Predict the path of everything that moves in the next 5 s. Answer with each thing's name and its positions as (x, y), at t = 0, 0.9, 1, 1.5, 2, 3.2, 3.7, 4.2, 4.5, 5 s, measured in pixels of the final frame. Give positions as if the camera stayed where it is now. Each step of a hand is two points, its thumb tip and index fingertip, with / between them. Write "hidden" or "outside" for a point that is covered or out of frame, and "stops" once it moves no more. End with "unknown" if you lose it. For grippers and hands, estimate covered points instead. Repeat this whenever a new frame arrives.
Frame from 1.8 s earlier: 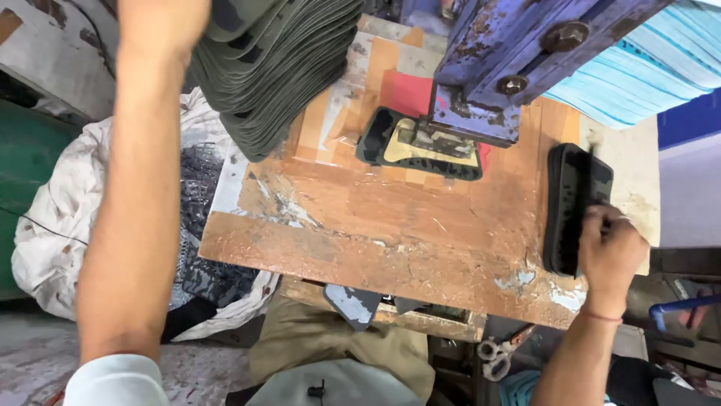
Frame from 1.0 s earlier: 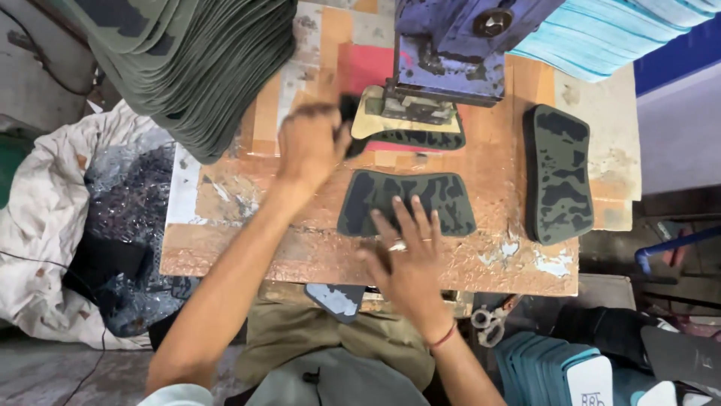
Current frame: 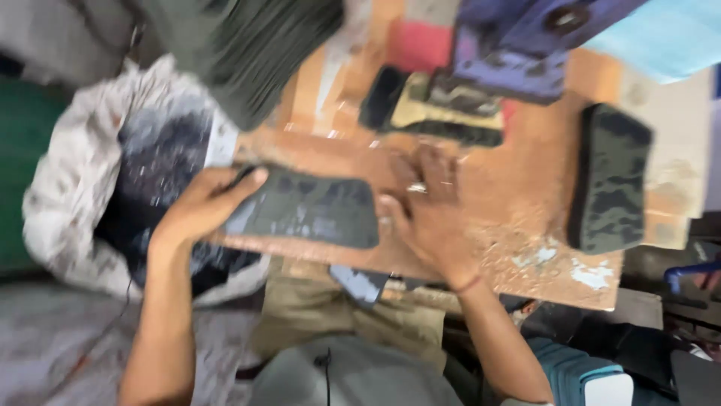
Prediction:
camouflage rubber strap piece: (299, 210) outside outside outside outside hidden hidden hidden hidden hidden
camouflage rubber strap piece: (431, 113) (431, 113) (431, 113) (431, 113) (439, 118) (309, 194) (310, 190) outside outside outside
camouflage rubber strap piece: (614, 178) (609, 174) (614, 163) (448, 202) (449, 208) (432, 112) (432, 112) (432, 112) (432, 112) (445, 114)
camouflage rubber strap piece: hidden hidden hidden (618, 179) (618, 179) (618, 179) (618, 179) (613, 166) (608, 173) (446, 205)
left hand: (261, 180)/(260, 195) outside outside (325, 155)/(310, 112) (388, 99)/(363, 103) (268, 174)/(262, 201) (273, 192)/(263, 191) outside (312, 120)/(290, 77) (395, 95)/(369, 103)
right hand: (380, 202)/(393, 158) (573, 182)/(605, 180) (583, 180)/(608, 175) (435, 238)/(445, 220) (412, 241)/(423, 218) (397, 217)/(412, 174) (445, 224)/(464, 197) (604, 184)/(620, 174) (577, 195)/(615, 190) (438, 245)/(450, 233)

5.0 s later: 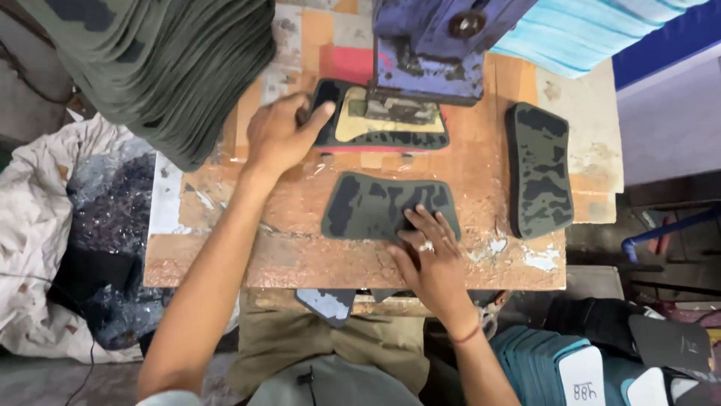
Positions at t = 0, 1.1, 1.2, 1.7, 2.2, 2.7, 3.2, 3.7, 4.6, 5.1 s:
camouflage rubber strap piece: (379, 122) (261, 226) (261, 225) (259, 225) outside (88, 26) (88, 26) (88, 26) hidden hidden
camouflage rubber strap piece: (390, 208) (365, 124) (365, 124) (365, 124) (365, 124) (365, 124) (382, 131) (251, 241) (258, 227) (191, 150)
camouflage rubber strap piece: (543, 170) (543, 170) (543, 170) (543, 170) (544, 145) (387, 203) (382, 210) (360, 132) stops
camouflage rubber strap piece: hidden hidden hidden hidden hidden (533, 170) (533, 170) (533, 170) (533, 170) (540, 157)
left hand: (330, 110)/(308, 120) (214, 212)/(205, 235) (213, 210)/(205, 231) (215, 230)/(209, 233) outside (292, 161)/(267, 113) (332, 136)/(314, 138) (204, 241)/(207, 235) (215, 237)/(209, 239) unknown
right hand: (392, 247)/(401, 233) (326, 214)/(334, 169) (331, 222)/(340, 177) (370, 244)/(373, 214) (536, 160)/(546, 160) (371, 240)/(378, 225) (344, 259)/(356, 222) (313, 197)/(326, 144) (389, 239)/(398, 208) (535, 180)/(544, 175)

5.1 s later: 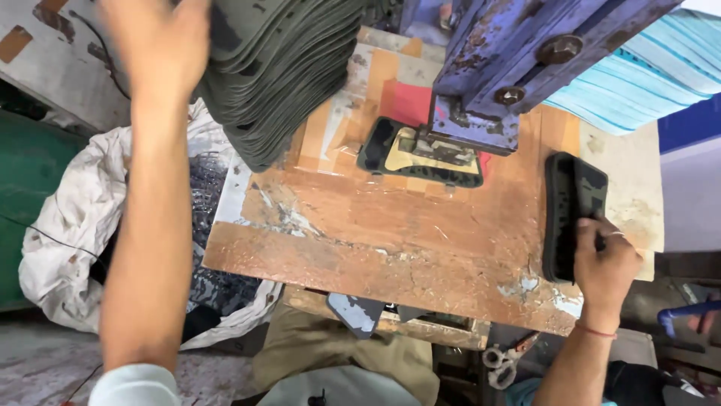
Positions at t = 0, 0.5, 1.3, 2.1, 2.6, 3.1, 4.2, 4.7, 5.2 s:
camouflage rubber strap piece: (270, 155) (214, 47) (214, 47) hidden hidden hidden hidden hidden hidden
camouflage rubber strap piece: (420, 157) (420, 157) (288, 224) (218, 36) outside hidden (215, 44) (215, 44) hidden
camouflage rubber strap piece: (589, 205) (434, 237) (433, 173) (423, 154) (423, 154) (423, 154) (295, 248) (299, 224) (252, 32)
camouflage rubber strap piece: hidden (581, 221) (581, 221) (581, 221) (583, 197) (529, 214) (419, 161) (427, 153) (427, 153)
right hand: (581, 227)/(591, 224) (413, 267)/(422, 255) (373, 231)/(391, 182) (396, 273)/(406, 235) (556, 205)/(598, 195) (515, 242)/(519, 227) (356, 212)/(376, 167) (383, 259)/(397, 219) (534, 214)/(575, 201)

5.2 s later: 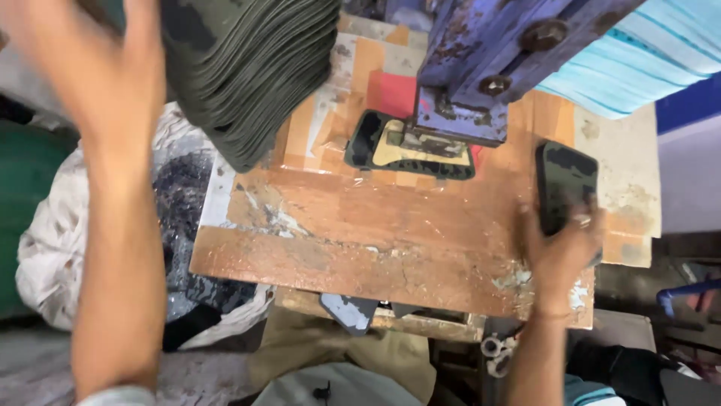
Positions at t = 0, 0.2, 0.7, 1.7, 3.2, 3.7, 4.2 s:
camouflage rubber strap piece: (410, 150) (410, 150) (410, 150) (275, 247) hidden (185, 55) (185, 55)
camouflage rubber strap piece: (568, 194) (562, 204) (569, 208) (415, 199) (402, 161) (402, 161) (416, 166)
camouflage rubber strap piece: hidden hidden hidden (552, 225) (557, 203) (419, 237) (415, 235)
right hand: (518, 212)/(556, 197) (542, 209)/(570, 202) (551, 216)/(579, 208) (358, 265)/(374, 214) (545, 219)/(563, 214) (413, 270)/(424, 257) (367, 279)/(384, 241)

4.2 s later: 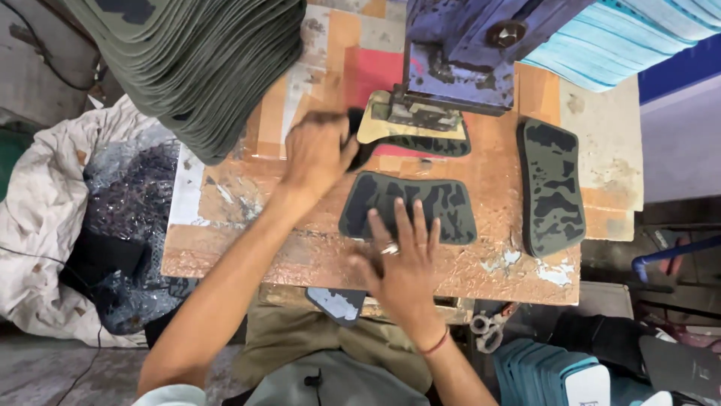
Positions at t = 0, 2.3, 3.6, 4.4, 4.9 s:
camouflage rubber strap piece: (406, 135) hidden (154, 19) (154, 19) hidden
camouflage rubber strap piece: (407, 209) (394, 132) (273, 222) (272, 229) (227, 160)
camouflage rubber strap piece: (552, 187) (410, 216) (391, 137) stops
camouflage rubber strap piece: hidden (548, 192) (548, 192) (548, 192) (543, 172)
right hand: (357, 256)/(374, 217) (417, 255)/(421, 238) (322, 195)/(339, 147) (380, 253)/(389, 218) (525, 185)/(551, 178)

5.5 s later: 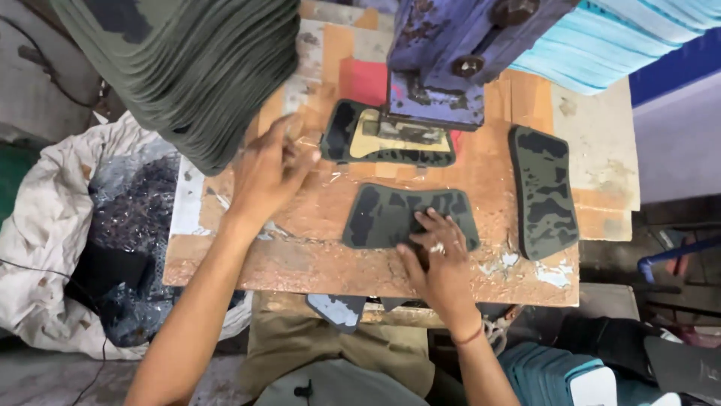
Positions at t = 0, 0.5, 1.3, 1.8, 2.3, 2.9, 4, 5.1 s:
camouflage rubber strap piece: (388, 138) (333, 176) (272, 233) (281, 231) (224, 158) (125, 33) hidden hidden
camouflage rubber strap piece: (409, 218) (405, 229) (384, 144) (384, 144) (384, 144) (384, 144) (257, 226) hidden
camouflage rubber strap piece: (545, 192) (545, 192) (545, 192) (545, 192) (545, 171) (407, 231) (385, 148) (385, 136)
camouflage rubber strap piece: hidden hidden hidden hidden hidden (540, 202) (540, 202) (537, 175)
left hand: (318, 156)/(296, 117) (297, 182)/(280, 185) (234, 233)/(235, 233) (236, 228)/(234, 214) unknown
right hand: (402, 248)/(413, 238) (350, 294)/(368, 241) (342, 226)/(351, 183) (388, 258)/(396, 225) (530, 190)/(551, 182) (400, 251)/(411, 246) (320, 206)/(336, 159) (522, 192)/(546, 183)

